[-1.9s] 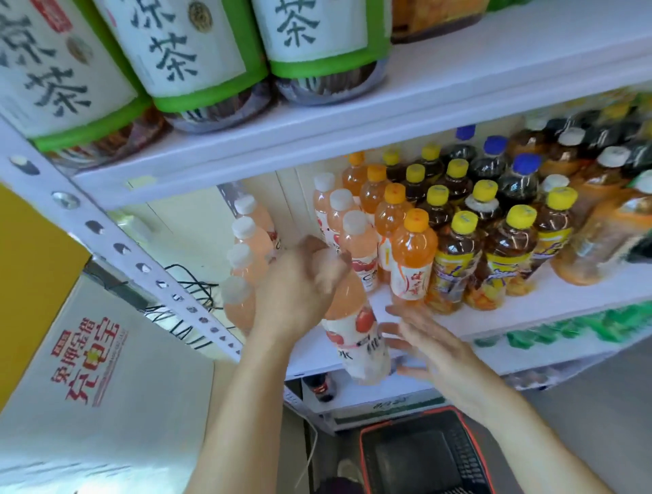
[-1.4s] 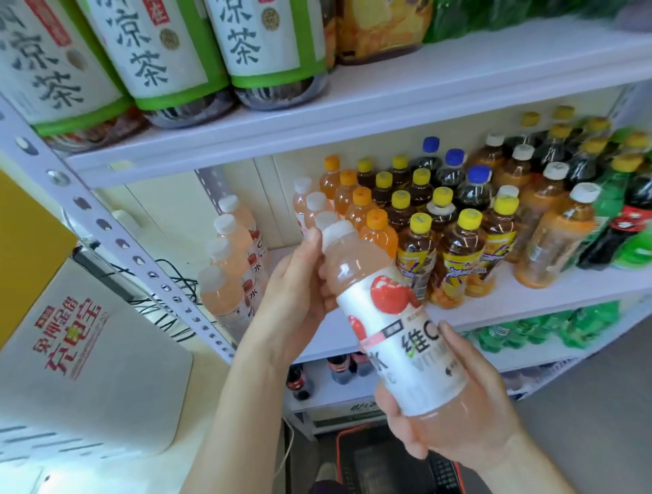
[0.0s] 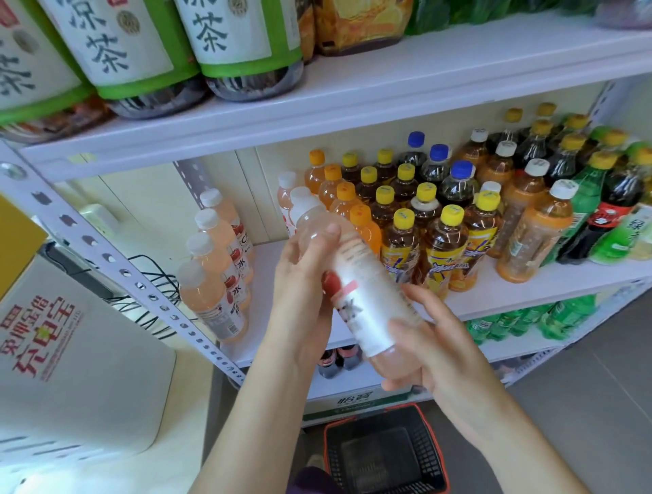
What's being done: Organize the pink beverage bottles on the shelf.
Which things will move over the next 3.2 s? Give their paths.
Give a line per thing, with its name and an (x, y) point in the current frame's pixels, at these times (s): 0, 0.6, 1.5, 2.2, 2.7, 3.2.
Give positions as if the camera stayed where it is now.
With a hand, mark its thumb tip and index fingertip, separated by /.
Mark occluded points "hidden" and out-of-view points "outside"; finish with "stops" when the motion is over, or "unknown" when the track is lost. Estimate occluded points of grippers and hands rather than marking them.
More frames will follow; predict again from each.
pink vitamin C drink bottle with white cap: (359, 290) (374, 276) (369, 264) (371, 276) (353, 303) (281, 271)
left hand: (342, 231)/(335, 228) (373, 239)/(337, 213) (366, 223)/(343, 210) (338, 232)/(313, 220) (305, 219)/(313, 229) (259, 205)/(243, 222)
right hand: (391, 324)/(384, 287) (372, 327)/(386, 273) (378, 335)/(394, 270) (376, 326)/(407, 265) (377, 314)/(355, 299) (319, 306)/(322, 267)

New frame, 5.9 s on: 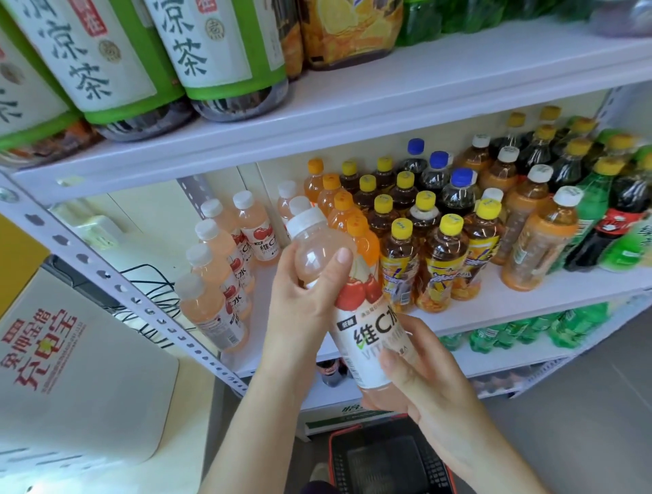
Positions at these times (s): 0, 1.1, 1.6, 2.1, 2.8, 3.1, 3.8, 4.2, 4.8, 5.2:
pink vitamin C drink bottle with white cap: (351, 311) (342, 318) (344, 314) (330, 316) (326, 323) (318, 327) (312, 317) (262, 254) (260, 259) (256, 262)
pink vitamin C drink bottle with white cap: (300, 206) (300, 206) (300, 206) (300, 206) (300, 206) (300, 206) (300, 206) (300, 206) (290, 235) (281, 250)
left hand: (349, 254)/(328, 234) (335, 256)/(321, 244) (323, 246)/(301, 237) (290, 253)/(311, 247) (269, 247)/(278, 255) (254, 259)/(264, 265) (285, 254)/(275, 270) (265, 238)/(251, 222) (248, 228)/(240, 213) (251, 235)/(253, 214)
right hand: (374, 363)/(370, 321) (378, 362)/(351, 313) (363, 362)/(369, 307) (435, 474)/(461, 444) (345, 388)/(361, 315) (374, 343)/(345, 327) (349, 355)/(351, 318) (322, 306)/(317, 272) (293, 229)/(285, 202) (298, 238)/(293, 226)

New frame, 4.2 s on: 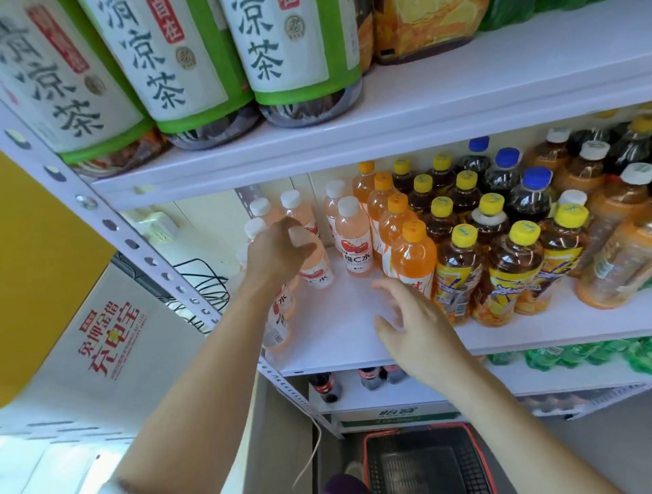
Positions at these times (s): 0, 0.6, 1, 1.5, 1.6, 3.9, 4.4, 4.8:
pink vitamin C drink bottle with white cap: (310, 257) (305, 259) (303, 264) (286, 255) stops
pink vitamin C drink bottle with white cap: (354, 237) (347, 242) (343, 259) (358, 320) (367, 328) (415, 315) (397, 330) (406, 336)
left hand: (313, 240)/(299, 223) (294, 228)/(287, 212) (299, 236)/(300, 215) (396, 338)/(354, 286) (397, 333)/(368, 292) (417, 266)/(395, 247) (383, 282)/(384, 260) (367, 264)/(360, 261)
right hand: (374, 316)/(369, 279) (340, 230)/(332, 203) (347, 241)/(341, 228) (375, 255)/(371, 216) (419, 268)/(396, 240) (464, 388)/(455, 337) (472, 389)/(427, 337) (414, 414)/(456, 346)

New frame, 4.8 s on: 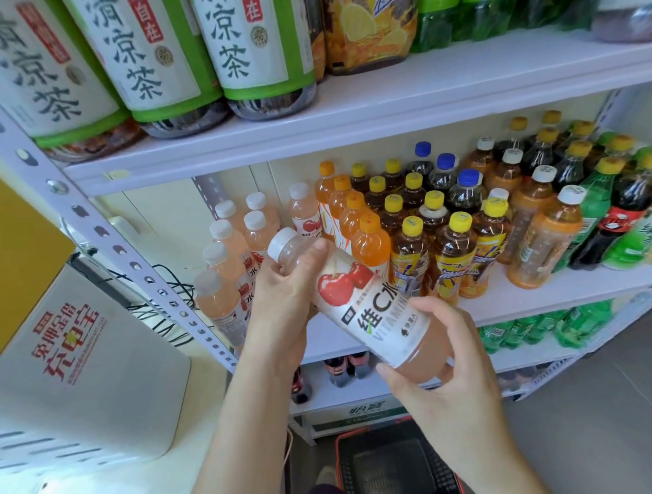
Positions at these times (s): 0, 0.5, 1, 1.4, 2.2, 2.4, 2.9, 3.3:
pink vitamin C drink bottle with white cap: (365, 306) (347, 315) (341, 322) (297, 305) (271, 277) (273, 288) stops
pink vitamin C drink bottle with white cap: (306, 214) (306, 214) (306, 214) (306, 214) (306, 214) (306, 214) (307, 232) (319, 284)
left hand: (328, 243)/(323, 246) (320, 258)/(311, 238) (298, 244)/(294, 264) (287, 267)/(277, 257) (272, 238)/(254, 223) (294, 215)/(292, 192) (313, 222)/(299, 205) (286, 215)/(283, 238)
right hand: (374, 373)/(404, 306) (380, 357)/(368, 322) (360, 371)/(369, 315) (354, 340)/(353, 305) (370, 249)/(366, 219) (375, 254)/(369, 220) (365, 251)/(366, 214) (331, 351)/(347, 281)

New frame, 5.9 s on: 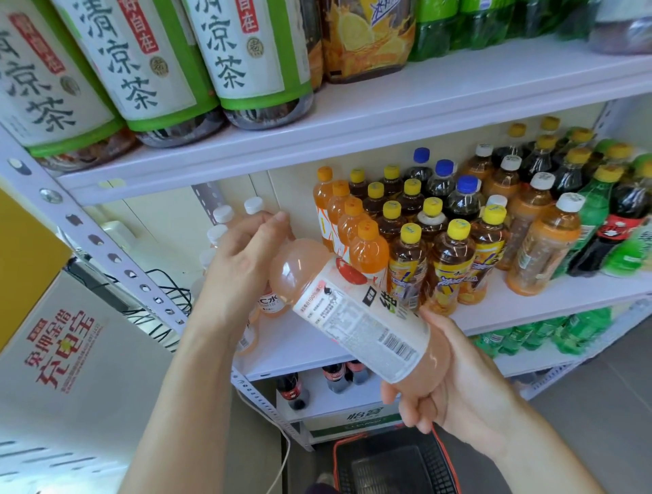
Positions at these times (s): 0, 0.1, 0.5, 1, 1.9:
pink vitamin C drink bottle with white cap: (357, 316) (353, 315) (348, 307) (324, 319) (270, 314)
left hand: (283, 214)/(292, 245) (272, 214)/(286, 245) (278, 220)/(299, 232) (275, 218)/(271, 250) (259, 275)/(247, 262)

